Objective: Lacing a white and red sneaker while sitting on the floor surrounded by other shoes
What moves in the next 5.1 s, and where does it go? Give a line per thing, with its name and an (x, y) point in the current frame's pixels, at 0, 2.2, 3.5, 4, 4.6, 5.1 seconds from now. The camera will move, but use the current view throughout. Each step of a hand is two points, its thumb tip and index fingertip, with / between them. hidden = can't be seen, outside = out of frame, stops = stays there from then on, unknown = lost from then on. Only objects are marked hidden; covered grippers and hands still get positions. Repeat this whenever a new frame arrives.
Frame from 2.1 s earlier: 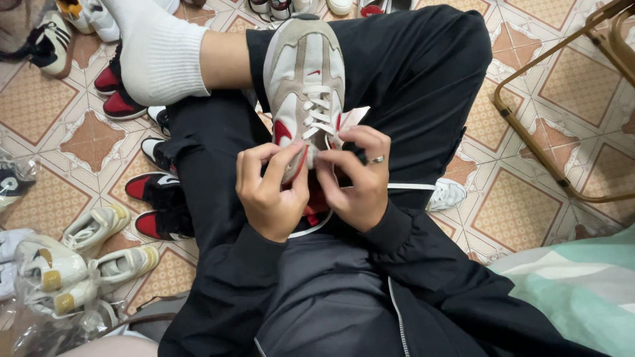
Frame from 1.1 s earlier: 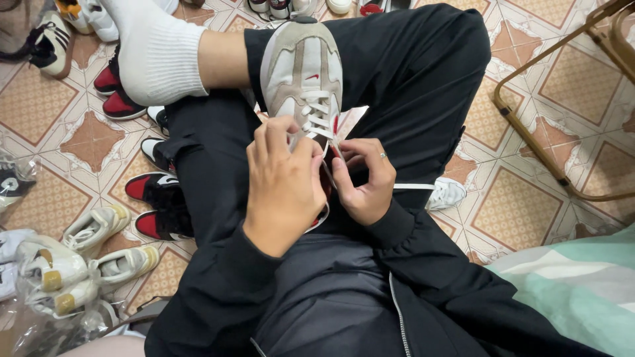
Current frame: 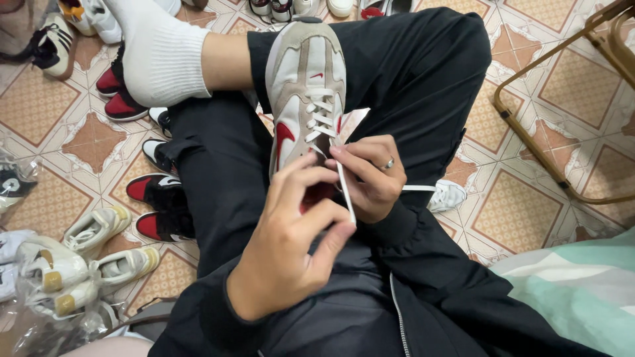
white, beige and red sneaker: (308, 117) (321, 116) (332, 116) (322, 109) stops
white shoelace: (327, 144) (342, 132) (339, 134) (336, 123) stops
right hand: (326, 162)/(331, 149) outside (359, 134)/(364, 120) (347, 132)/(356, 121) (347, 133)/(355, 125) (342, 134)/(347, 127)

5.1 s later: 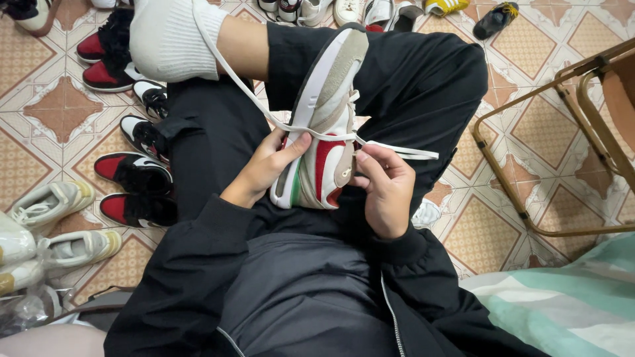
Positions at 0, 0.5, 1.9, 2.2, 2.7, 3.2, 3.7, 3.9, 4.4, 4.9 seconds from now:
white, beige and red sneaker: (323, 120) (325, 122) (323, 116) (319, 112) (303, 109) (293, 109) (291, 107) (289, 108) (288, 109) (298, 111)
white shoelace: (358, 140) (362, 143) (357, 143) (353, 144) (325, 145) (307, 150) (305, 146) (305, 145) (306, 135) (316, 131)
left hand: (310, 138)/(310, 124) (318, 139)/(312, 130) (346, 197)/(338, 161) (331, 176)/(340, 154) (309, 165)/(320, 152) (290, 160)/(293, 144) (289, 164)/(282, 143) (292, 155)/(279, 144) (296, 165)/(265, 141) (275, 124)/(265, 126)
right hand: (359, 152)/(363, 146) (372, 156)/(366, 158) (347, 169)/(345, 163) (336, 166)/(340, 167) (344, 171)/(342, 170) (471, 153)/(468, 153) (483, 152)/(485, 157) (465, 160)/(466, 162) (443, 173)/(441, 179) (432, 163)/(403, 168)

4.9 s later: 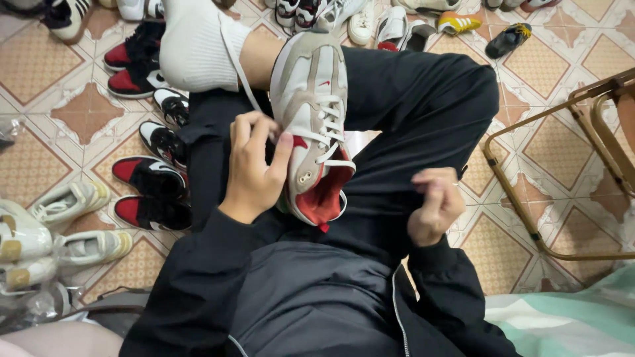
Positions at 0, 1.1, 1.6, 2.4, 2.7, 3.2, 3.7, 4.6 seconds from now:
white shoelace: (327, 144) (339, 163) (361, 163) (333, 172) (333, 165) (329, 158) (324, 157) (327, 152)
left hand: (290, 136)/(281, 137) (292, 210)/(298, 226) (350, 164)/(354, 152) (311, 201)/(306, 200) (288, 208)/(283, 202) (241, 196)/(239, 194) (317, 213)/(294, 213) (340, 172)/(337, 158)
right hand: (440, 178)/(411, 182) (350, 187)/(347, 155) (495, 214)/(503, 210) (424, 162)/(435, 137) (384, 150)/(382, 136) (367, 151)/(365, 145) (358, 148)/(364, 145) (356, 159)/(360, 154)

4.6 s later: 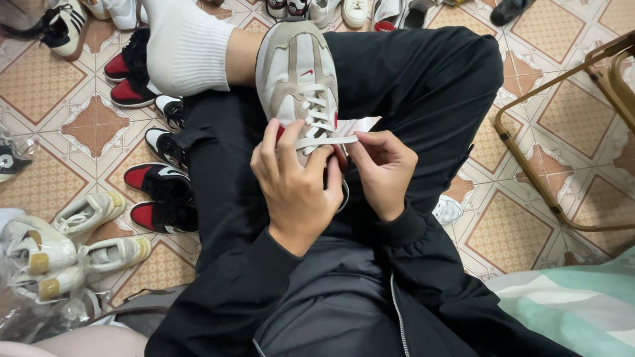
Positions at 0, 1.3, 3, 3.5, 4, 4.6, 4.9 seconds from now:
white shoelace: (319, 140) (321, 144) hidden (333, 155) (334, 156) (335, 150) (336, 150)
left hand: (334, 159)/(328, 146) (334, 142)/(330, 147) unknown
right hand: (352, 144)/(355, 137) (336, 152)/(343, 138) (338, 150)/(342, 138) (333, 167)/(336, 155) (329, 165)/(334, 158) (355, 161)/(356, 159) (356, 159)/(354, 158)

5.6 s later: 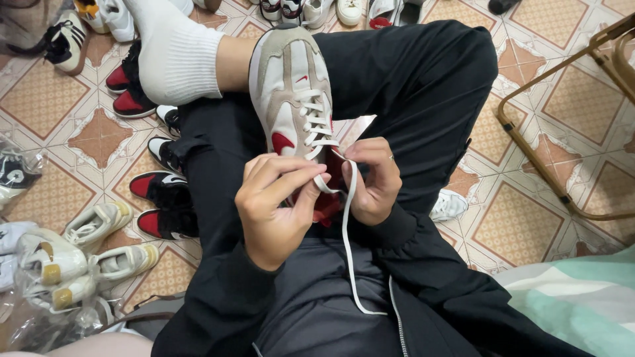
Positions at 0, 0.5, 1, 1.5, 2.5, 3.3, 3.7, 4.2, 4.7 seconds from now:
white shoelace: (329, 151) (320, 153) (318, 152) (316, 165) (321, 166) (326, 166) (327, 170) stops
left hand: (330, 171)/(328, 169) (315, 204)/(309, 194) (313, 243)/(303, 230) (368, 267)/(359, 255) (354, 238)/(356, 233) (325, 201)/(324, 155) (319, 178)/(333, 156) (317, 161)/(318, 157) (329, 149)/(319, 155)
right hand: (345, 159)/(347, 156) (341, 164)/(340, 160) (361, 179)/(349, 176) (321, 243)/(319, 226) (334, 196)/(340, 190) (349, 192)/(388, 202) (342, 193)/(375, 207) (339, 192)/(373, 204) (342, 196)/(365, 197)

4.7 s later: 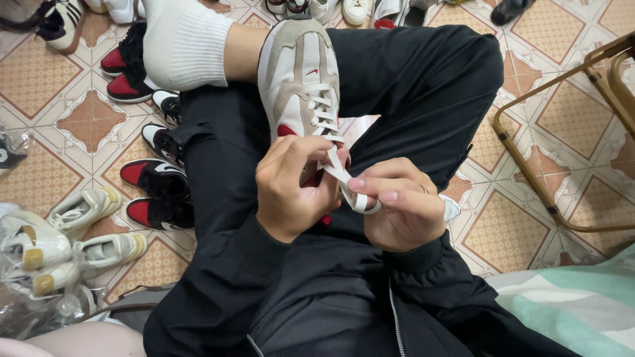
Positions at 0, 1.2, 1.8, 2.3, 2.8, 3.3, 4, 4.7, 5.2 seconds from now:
white shoelace: (339, 171) (322, 161) (324, 184) (322, 186) (306, 190) (308, 193) (309, 155) (340, 146) (337, 143)
left hand: (345, 148)/(334, 153) (352, 189)/(343, 172) (306, 187)/(316, 201) (264, 177)/(313, 176) (248, 193)/(282, 202) (255, 192)/(280, 214) (194, 185)/(198, 222) (239, 199)/(234, 199) (195, 193)/(191, 184)
right hand: (357, 195)/(380, 198) (349, 178)/(375, 174) (346, 181)/(353, 179) (333, 188)/(340, 176) (312, 186)/(296, 164) (320, 190)/(298, 178) (359, 144)/(357, 129) (454, 129)/(461, 126) (470, 126)/(476, 123)

